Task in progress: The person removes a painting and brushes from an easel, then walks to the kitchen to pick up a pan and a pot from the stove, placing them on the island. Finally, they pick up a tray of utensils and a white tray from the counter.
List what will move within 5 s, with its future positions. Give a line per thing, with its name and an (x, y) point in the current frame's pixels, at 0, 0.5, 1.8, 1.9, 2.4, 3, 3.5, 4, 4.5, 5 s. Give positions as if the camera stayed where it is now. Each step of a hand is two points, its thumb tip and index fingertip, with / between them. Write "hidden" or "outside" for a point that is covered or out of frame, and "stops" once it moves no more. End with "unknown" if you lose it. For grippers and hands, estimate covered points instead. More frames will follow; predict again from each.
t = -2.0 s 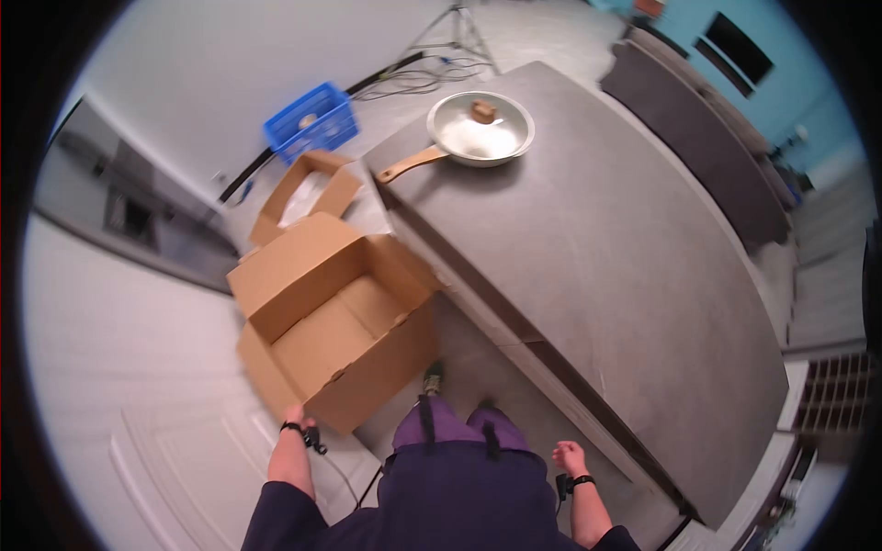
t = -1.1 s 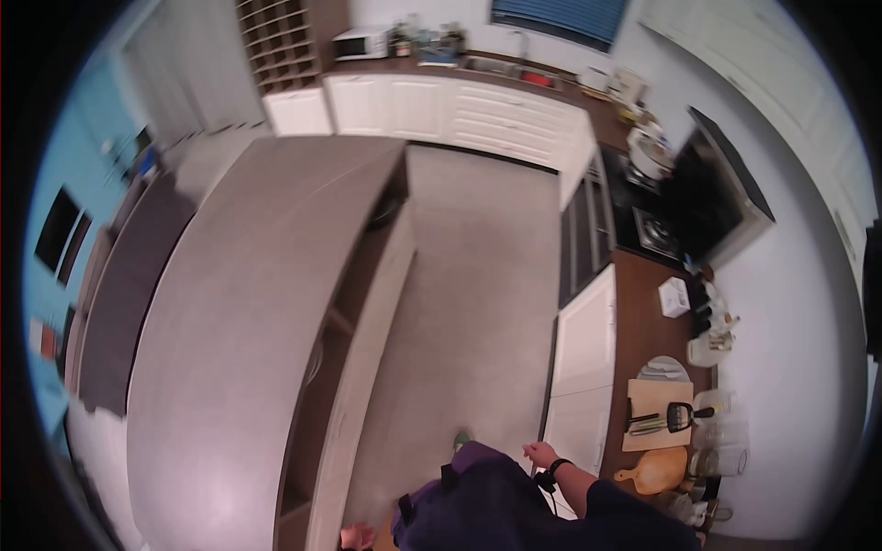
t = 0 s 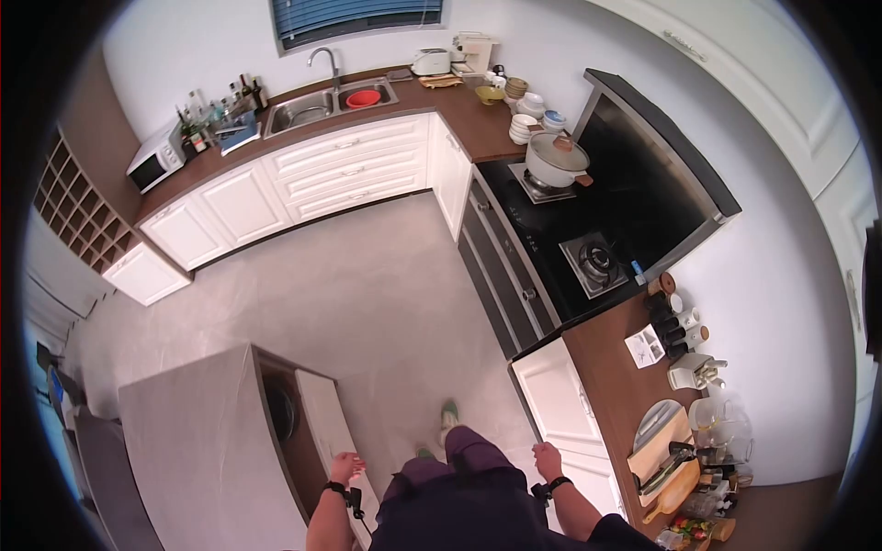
two-handled pot with glass lid: (555, 160) (555, 160) (558, 155) (558, 156) (556, 157) (526, 208) (475, 328) (469, 458) outside outside
left hand: (355, 457)/(359, 458) (346, 382)/(349, 385) (527, 120)/(525, 126) (535, 119)/(532, 126) (544, 121)/(541, 129) (543, 163)/(544, 166) (528, 300)/(535, 303) (533, 453)/(537, 449) outside outside
right hand: (536, 446)/(536, 452) (511, 372)/(513, 376) (587, 167)/(591, 181) (586, 166)/(591, 180) (582, 166)/(585, 179) (528, 226)/(525, 243) (424, 343)/(415, 355) (417, 487)/(406, 491) outside outside

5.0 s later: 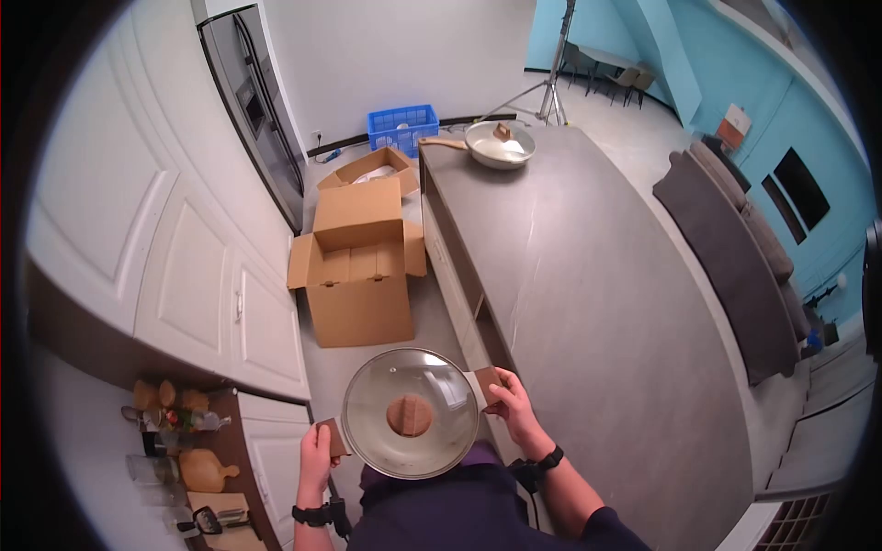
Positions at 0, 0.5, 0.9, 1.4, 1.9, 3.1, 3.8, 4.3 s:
two-handled pot with glass lid: (411, 413) (461, 276) (499, 221) (527, 211) (548, 200) (548, 200) hidden hidden
left hand: (326, 426)/(338, 432) (389, 266)/(392, 275) (441, 197)/(437, 205) (482, 185)/(476, 191) (494, 179)/(491, 189) (456, 332)/(461, 333) (436, 469)/(439, 468) outside
right hand: (496, 387)/(492, 374) (524, 242)/(528, 233) (549, 196)/(551, 192) (571, 183)/(570, 183) (585, 202)/(589, 206) (330, 456)/(338, 458) (304, 507)/(307, 507) outside

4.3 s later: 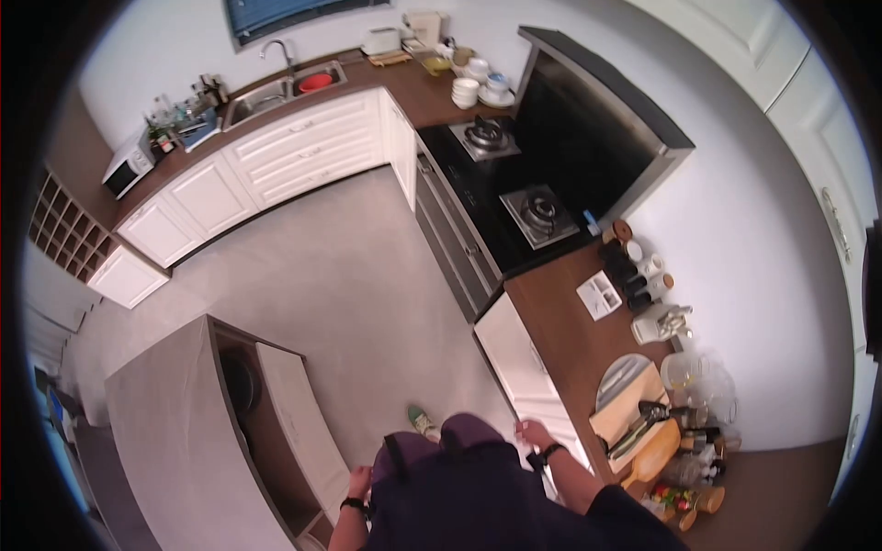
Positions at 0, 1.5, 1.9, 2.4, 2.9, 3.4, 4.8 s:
left hand: (368, 468)/(372, 470) (275, 303)/(279, 309) (211, 249)/(215, 250) (207, 254)/(211, 256) (191, 243)/(195, 244) (158, 226)/(162, 227) (164, 181)/(167, 183)
right hand: (516, 428)/(514, 427) (376, 220)/(376, 220) (312, 185)/(312, 190) (274, 178)/(276, 181) (213, 137)/(214, 141) (200, 114)/(206, 116) (209, 122)/(213, 122)

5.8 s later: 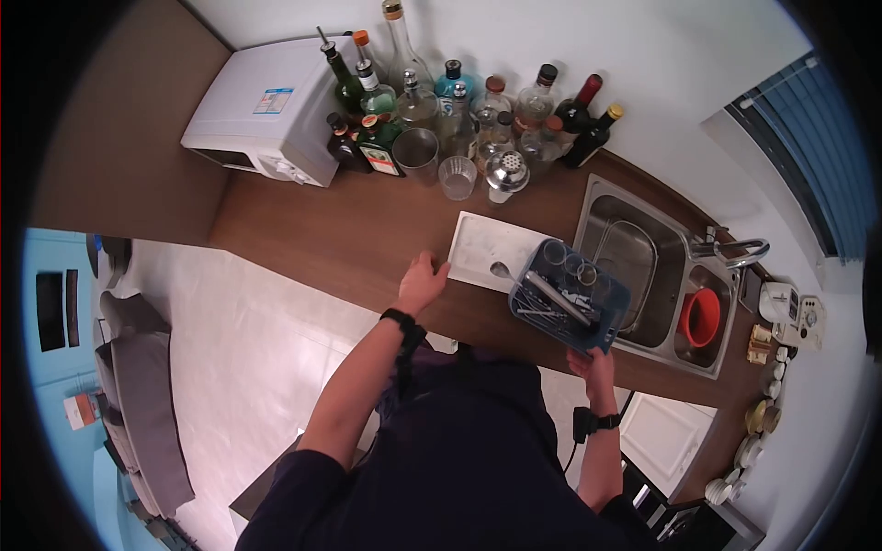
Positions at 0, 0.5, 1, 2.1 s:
blue utensil basket: (569, 296) (577, 318) (465, 313) outside
white rectangular tray: (496, 252) (458, 279) (353, 384) outside
left hand: (442, 265)/(432, 260) (408, 297)/(401, 288) (332, 437)/(325, 430) outside
right hand: (591, 348)/(582, 340) (595, 365)/(588, 356) (521, 342)/(513, 335) outside

